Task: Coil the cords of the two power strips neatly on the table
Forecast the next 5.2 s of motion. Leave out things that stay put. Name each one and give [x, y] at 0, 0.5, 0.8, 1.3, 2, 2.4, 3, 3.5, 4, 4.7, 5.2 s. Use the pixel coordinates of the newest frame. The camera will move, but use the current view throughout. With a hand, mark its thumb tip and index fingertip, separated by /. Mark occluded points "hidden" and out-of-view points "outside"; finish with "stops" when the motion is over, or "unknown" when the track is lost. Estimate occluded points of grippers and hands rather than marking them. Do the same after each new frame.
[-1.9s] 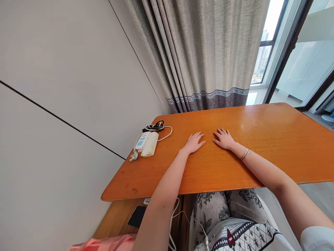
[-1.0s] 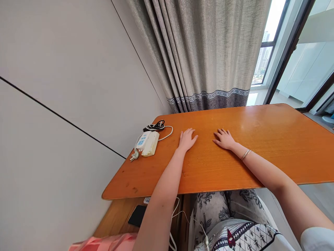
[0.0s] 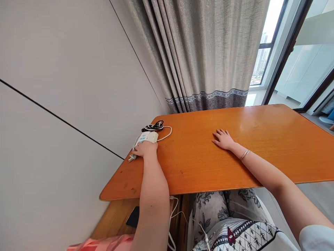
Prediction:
cream power strip with black cord: [151, 140] [152, 140] [152, 140] [153, 140] [170, 138] [194, 140] [202, 143] [204, 142] [195, 146] stops
white and blue power strip with white cord: [142, 139] [143, 139] [143, 138] [144, 138] [164, 132] [192, 132] [202, 133] [197, 134] stops
left hand: [155, 143]/[145, 142] [157, 142]/[142, 142] [158, 141]/[141, 142] [159, 140]/[140, 142] [174, 139]/[161, 134] [197, 143]/[191, 132] [205, 146]/[200, 133] [216, 139]/[213, 128] [219, 138]/[219, 135] stops
right hand: [212, 140]/[213, 134] [212, 140]/[214, 134] [212, 140]/[213, 134] [212, 140]/[213, 134] [212, 140]/[213, 134] [213, 138]/[215, 132] [226, 122]/[224, 126] [220, 128]/[221, 125] [219, 132]/[221, 126] [218, 133]/[221, 126] [217, 136]/[220, 130]

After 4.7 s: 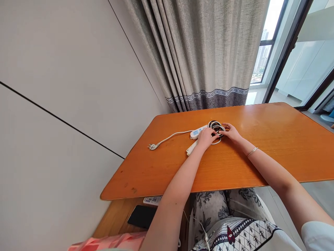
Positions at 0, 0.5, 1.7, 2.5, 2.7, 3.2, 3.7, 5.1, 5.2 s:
left hand: [218, 136]/[217, 135] [219, 135]/[217, 135] [214, 133]/[211, 123] [209, 126]/[207, 128] [209, 125]/[207, 127] [210, 125]/[209, 126] [210, 126]/[209, 126] [207, 123]/[206, 127] [207, 124]/[206, 127]
right hand: [218, 132]/[221, 125] [217, 135]/[220, 129] [221, 132]/[221, 126] [216, 132]/[219, 129] [215, 131]/[216, 131] [218, 130]/[216, 129] [221, 126]/[220, 124] [219, 131]/[219, 129] [219, 130]/[220, 128]

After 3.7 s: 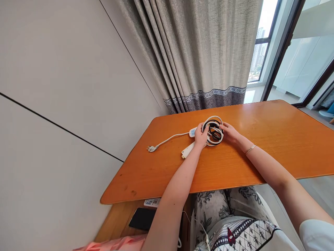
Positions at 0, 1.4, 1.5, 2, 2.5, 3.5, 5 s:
left hand: [208, 126]/[207, 126] [205, 124]/[204, 128] [205, 124]/[204, 127] [206, 123]/[203, 125] [205, 122]/[204, 123] [216, 134]/[220, 133] [190, 118]/[190, 124]
right hand: [219, 125]/[218, 123] [217, 131]/[217, 129] [217, 130]/[219, 128] [219, 127]/[220, 125] [230, 114]/[229, 116] [240, 111]/[239, 107] [229, 129]/[220, 132]

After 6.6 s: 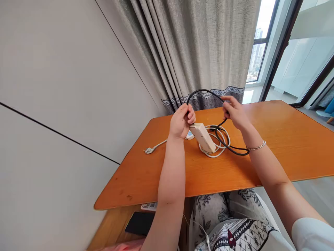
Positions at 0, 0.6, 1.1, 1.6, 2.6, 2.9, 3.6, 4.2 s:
cream power strip with black cord: [203, 137] [199, 129] [196, 128] [202, 134] [204, 145] [201, 144] [203, 146] [207, 154]
left hand: [190, 101]/[189, 111] [164, 101]/[169, 103] [161, 96]/[172, 103] [203, 107]/[204, 113] [204, 113]/[202, 120] [210, 113]/[207, 122] [215, 115]/[212, 125] [210, 111]/[209, 127]
right hand: [220, 103]/[219, 100] [208, 125]/[206, 117] [208, 122]/[205, 119] [203, 127]/[204, 128] [202, 154]/[198, 115] [215, 135]/[204, 127] [223, 114]/[217, 111] [222, 108]/[224, 118]

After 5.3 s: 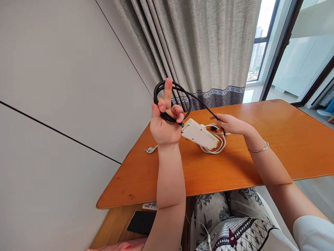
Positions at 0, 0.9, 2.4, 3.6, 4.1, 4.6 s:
cream power strip with black cord: [200, 135] [198, 138] [210, 159] [201, 133] [206, 138] [211, 142]
left hand: [155, 94]/[165, 114] [167, 95]/[179, 112] [207, 106]/[207, 127] [156, 94]/[176, 112] [186, 97]/[196, 115] [206, 109]/[206, 120]
right hand: [215, 121]/[209, 119] [217, 122]/[212, 117] [222, 108]/[212, 103] [208, 132]/[204, 114] [203, 130]/[209, 126] [201, 138]/[205, 109]

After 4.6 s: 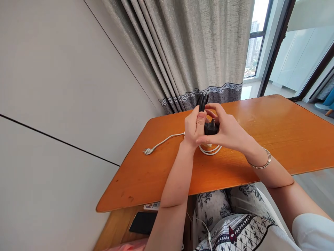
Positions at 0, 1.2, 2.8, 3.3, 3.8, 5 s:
cream power strip with black cord: [208, 141] [210, 144] [206, 113] [224, 99] [212, 103] [257, 105]
left hand: [201, 108]/[202, 119] [165, 101]/[167, 112] unknown
right hand: [197, 138]/[200, 108] [202, 119]/[199, 104] [204, 111]/[202, 112] [228, 92]/[219, 96] [212, 102]/[213, 101] [261, 103]/[261, 104]

